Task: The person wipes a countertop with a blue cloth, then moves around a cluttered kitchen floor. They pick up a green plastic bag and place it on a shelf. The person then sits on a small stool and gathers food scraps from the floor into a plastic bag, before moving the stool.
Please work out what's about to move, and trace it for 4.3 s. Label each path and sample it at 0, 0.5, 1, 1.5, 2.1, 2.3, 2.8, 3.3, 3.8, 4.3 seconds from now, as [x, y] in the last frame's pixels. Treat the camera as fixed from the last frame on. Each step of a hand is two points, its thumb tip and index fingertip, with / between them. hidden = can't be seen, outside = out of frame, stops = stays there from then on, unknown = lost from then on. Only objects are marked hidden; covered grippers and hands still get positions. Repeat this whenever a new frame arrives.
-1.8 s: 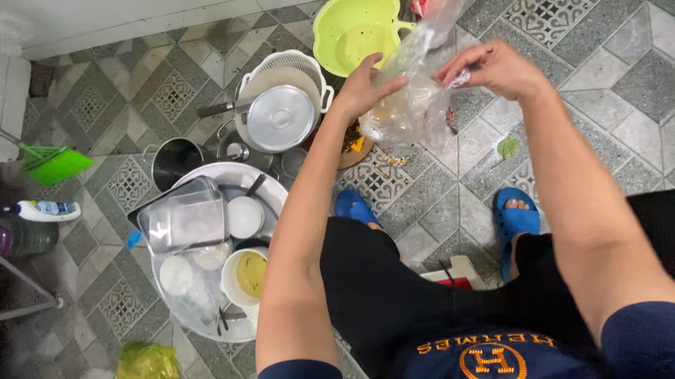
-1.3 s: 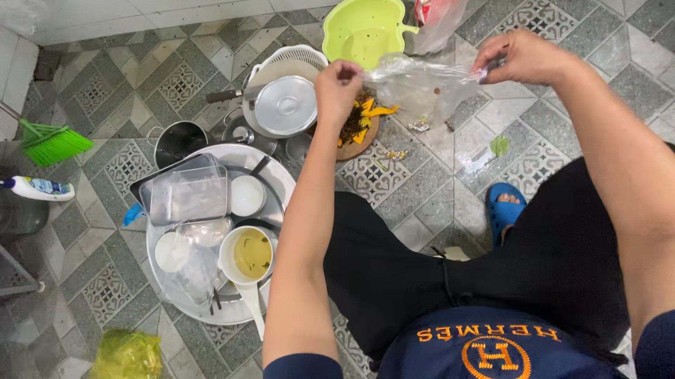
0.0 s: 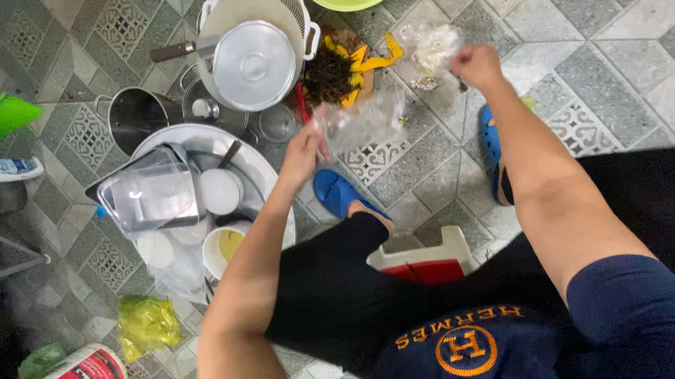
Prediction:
thin clear plastic bag: [362, 122] [382, 150] [378, 156] [373, 142] [341, 94] [342, 96] [350, 115] [342, 124] [328, 116] [288, 103]
clear plastic bag with pale scraps: [432, 47] [432, 47] [432, 47] [432, 47] [432, 47] [432, 47] [432, 47] [424, 47] [365, 79] [358, 86]
crumpled gold foil wrapper: [424, 83] [419, 99] [438, 95] [457, 90] [411, 82] [397, 61] [358, 117] [449, 20] [425, 52] [397, 54]
left hand: [320, 133]/[322, 111] [347, 146]/[355, 129] [347, 153]/[355, 138] [340, 144]/[345, 128] [306, 112]/[301, 93] [312, 112]/[307, 92] [326, 123]/[323, 107] [313, 124]/[300, 120] [337, 106]/[339, 95] [336, 78]/[328, 86]
right hand: [451, 64]/[453, 62] [432, 99]/[425, 90] [455, 69]/[460, 55] [454, 94]/[456, 84] [399, 84]/[401, 78] [379, 71]/[385, 62] [361, 117]/[347, 102] [435, 36]/[444, 36] [401, 69]/[394, 58] [381, 77]/[375, 61]

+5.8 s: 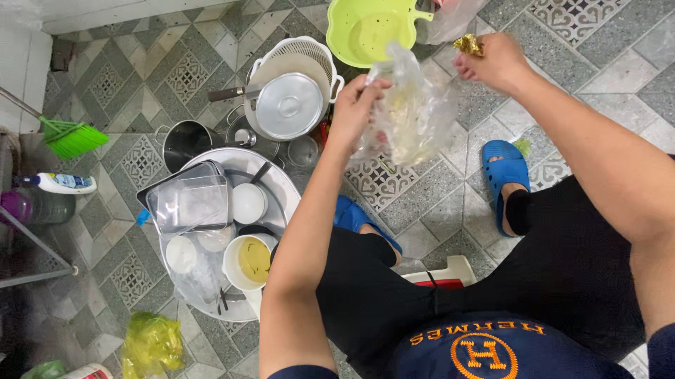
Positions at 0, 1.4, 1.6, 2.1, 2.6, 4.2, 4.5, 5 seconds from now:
thin clear plastic bag: [369, 137] [318, 128] [322, 130] [313, 154] [306, 158] [382, 156] [366, 164] [356, 156]
clear plastic bag with pale scraps: [409, 114] [395, 109] [391, 103] [361, 118] [361, 115] [435, 57] stops
small gold foil wrapper: [404, 154] [404, 154] [404, 154] [404, 154] [420, 121] hidden hidden hidden
left hand: [381, 85]/[391, 85] [373, 103]/[376, 68] [360, 99]/[352, 59] [346, 134]/[348, 131] [347, 150]/[338, 119] [367, 178]/[374, 170] [352, 180]/[359, 172] [342, 176]/[353, 173]
right hand: [461, 59]/[457, 60] [383, 145]/[375, 140] [400, 131]/[398, 133] [433, 122]/[424, 114] [414, 123]/[414, 121] [466, 44]/[480, 18] [352, 126]/[353, 92] [357, 122]/[354, 105]

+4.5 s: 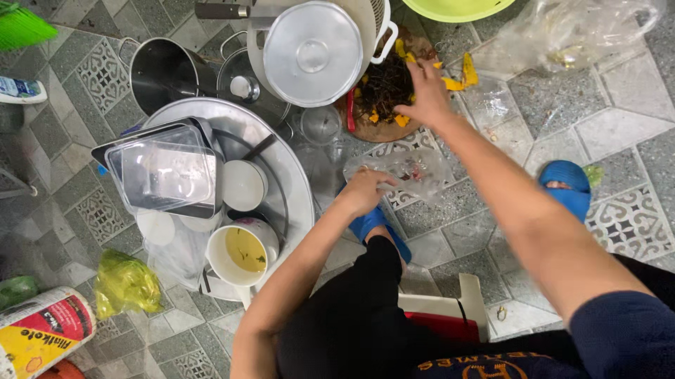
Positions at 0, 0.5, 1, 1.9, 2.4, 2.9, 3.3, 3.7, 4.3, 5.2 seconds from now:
thin clear plastic bag: [406, 175] [396, 164] [419, 158] [420, 156] [433, 151] [432, 153] [429, 152] [428, 151] [432, 151] [433, 147]
clump of dark stems: [392, 83] [390, 84] [450, 96] [415, 156] [426, 150] [428, 151] [427, 149] [426, 150] [430, 147] [428, 143]
short orange peel strip: [468, 69] [468, 69] [468, 69] [468, 69] [468, 69] [468, 69] [468, 69] [468, 69] [468, 69] [458, 86]
left hand: [383, 192]/[394, 183] [372, 187]/[387, 186] [387, 173]/[387, 129] [392, 184]/[394, 137] [389, 176]/[398, 153] [384, 173]/[388, 148] [386, 174]/[390, 149] [388, 173]/[390, 147] [395, 170]/[394, 138] [394, 165]/[392, 129]
right hand: [396, 110]/[409, 61] [400, 98]/[402, 75] [440, 109]/[449, 84] [434, 169]/[431, 161] [491, 141]/[503, 128] [482, 127]/[487, 125] [463, 119]/[471, 110] [481, 124]/[482, 118] [461, 87]/[463, 82] [464, 86]/[461, 80]

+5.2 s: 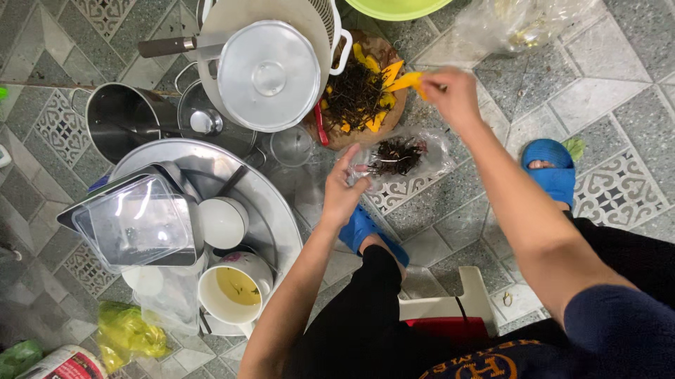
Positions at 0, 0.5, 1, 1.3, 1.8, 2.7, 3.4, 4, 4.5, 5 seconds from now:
thin clear plastic bag: [404, 158] [404, 160] [406, 157] [407, 157] [400, 167] [409, 152] [437, 151] [422, 155] [421, 158] [415, 162]
clump of dark stems: [398, 156] [396, 159] [397, 157] [395, 157] [388, 163] [403, 149] [435, 146] [425, 148] [423, 151] [407, 159]
short orange peel strip: [421, 88] [400, 166] [400, 164] [398, 165] [397, 170] [411, 154] [428, 161] [416, 156] [414, 158] [405, 160]
long orange peel strip: [404, 82] [404, 82] [399, 85] [400, 94] [396, 152] [416, 140] [425, 149] [413, 142] [412, 143] [400, 140]
left hand: [368, 182]/[360, 146] [373, 183]/[366, 146] [375, 184]/[368, 147] [375, 183]/[366, 146] [374, 181]/[362, 144] [370, 185]/[356, 143] [405, 199]/[414, 168] [397, 198]/[405, 168] [397, 197]/[402, 167] [394, 188]/[394, 158]
right hand: [426, 88]/[422, 83] [421, 108]/[415, 103] [414, 90]/[409, 65] [404, 106]/[400, 81] [419, 168]/[405, 157] [458, 148]/[450, 134] [441, 96]/[439, 77] [420, 91]/[418, 87] [420, 107]/[415, 99] [417, 162]/[415, 157]

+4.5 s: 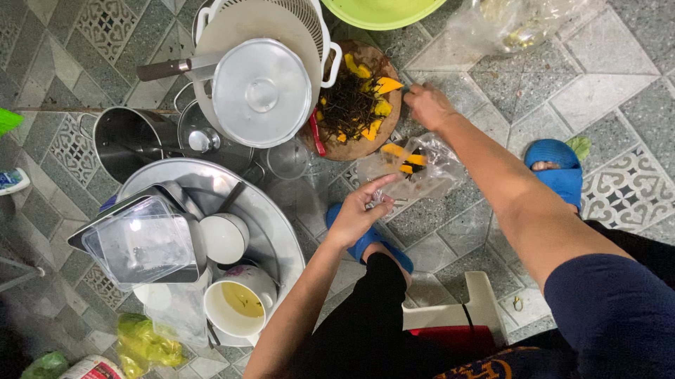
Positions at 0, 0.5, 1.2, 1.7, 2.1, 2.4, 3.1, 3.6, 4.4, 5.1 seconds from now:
thin clear plastic bag: [413, 168] [408, 173] [412, 166] [409, 158] [401, 161] [401, 150] [391, 167] [370, 165] [357, 153] [371, 158]
clump of dark stems: [415, 161] [400, 169] [406, 164] [400, 157] [393, 155] [394, 147] [394, 160] [356, 171] [347, 164] [359, 166]
short orange peel strip: [406, 168] [398, 170] [403, 167] [397, 163] [391, 160] [389, 156] [392, 168] [353, 188] [345, 176] [358, 181]
long orange peel strip: [403, 154] [392, 151] [398, 148] [396, 143] [392, 142] [389, 136] [396, 154] [355, 168] [343, 155] [356, 160]
left hand: [390, 209]/[395, 178] [387, 200]/[387, 169] [388, 201]/[388, 169] [379, 191]/[379, 158] [376, 183]/[374, 150] [375, 184]/[373, 149] [388, 199]/[380, 152] [334, 210]/[317, 156] [314, 196]/[290, 149] [333, 202]/[312, 153]
right hand: [416, 112]/[411, 104] [412, 171]/[410, 166] [422, 112]/[417, 105] [416, 107]/[415, 100] [397, 143]/[389, 140] [415, 52]/[397, 30] [410, 157]/[410, 149] [470, 139]/[475, 127] [408, 148]/[417, 140] [435, 136]/[442, 135]

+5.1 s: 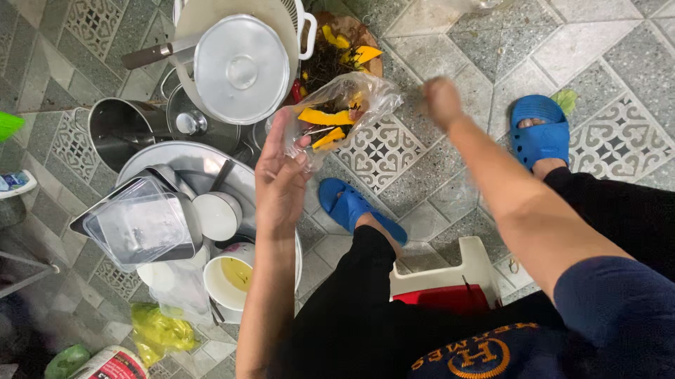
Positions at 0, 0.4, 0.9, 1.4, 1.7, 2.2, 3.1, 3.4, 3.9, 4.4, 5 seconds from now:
thin clear plastic bag: [340, 114] [371, 129] [417, 140] [422, 137] [420, 135] [396, 139] [367, 140] [375, 136] [379, 132] stops
clump of dark stems: [329, 123] [371, 134] [411, 145] [417, 136] [416, 134] [385, 144] [363, 138] [367, 140] [366, 138] hidden hidden
short orange peel strip: [329, 138] [359, 152] [414, 150] [417, 149] [417, 146] [391, 153] [366, 146] [369, 148] [368, 149] hidden hidden
long orange peel strip: [325, 117] [351, 128] [399, 133] [413, 130] [412, 127] [379, 131] [365, 127] [375, 128] [371, 128] [371, 149] [376, 145]
green leaf scrap: [565, 101] [565, 101] [565, 101] [565, 101] [540, 58] [485, 87] [379, 143] [383, 142] [382, 142] hidden hidden
tangle of dark stems: [325, 63] [325, 63] [325, 63] [325, 63] [325, 63] [325, 63] [324, 84] [338, 75] [378, 78] [376, 133] [384, 123]
left hand: [305, 159]/[283, 115] [348, 166]/[333, 118] [392, 178]/[388, 139] [387, 173]/[384, 139] [382, 171]/[380, 140] [363, 166]/[356, 134] [346, 161]/[342, 139] [348, 160]/[342, 136] [341, 159]/[328, 130] [346, 161]/[333, 132] [348, 162]/[336, 133]
right hand: [419, 103]/[426, 101] [373, 137]/[368, 132] [414, 135]/[403, 131] [572, 94]/[586, 81] [550, 41]/[555, 43] [400, 139]/[391, 134] [339, 87]/[321, 79] [341, 80]/[333, 66] [372, 87]/[368, 68] [378, 140]/[368, 139] [394, 132]/[376, 120]

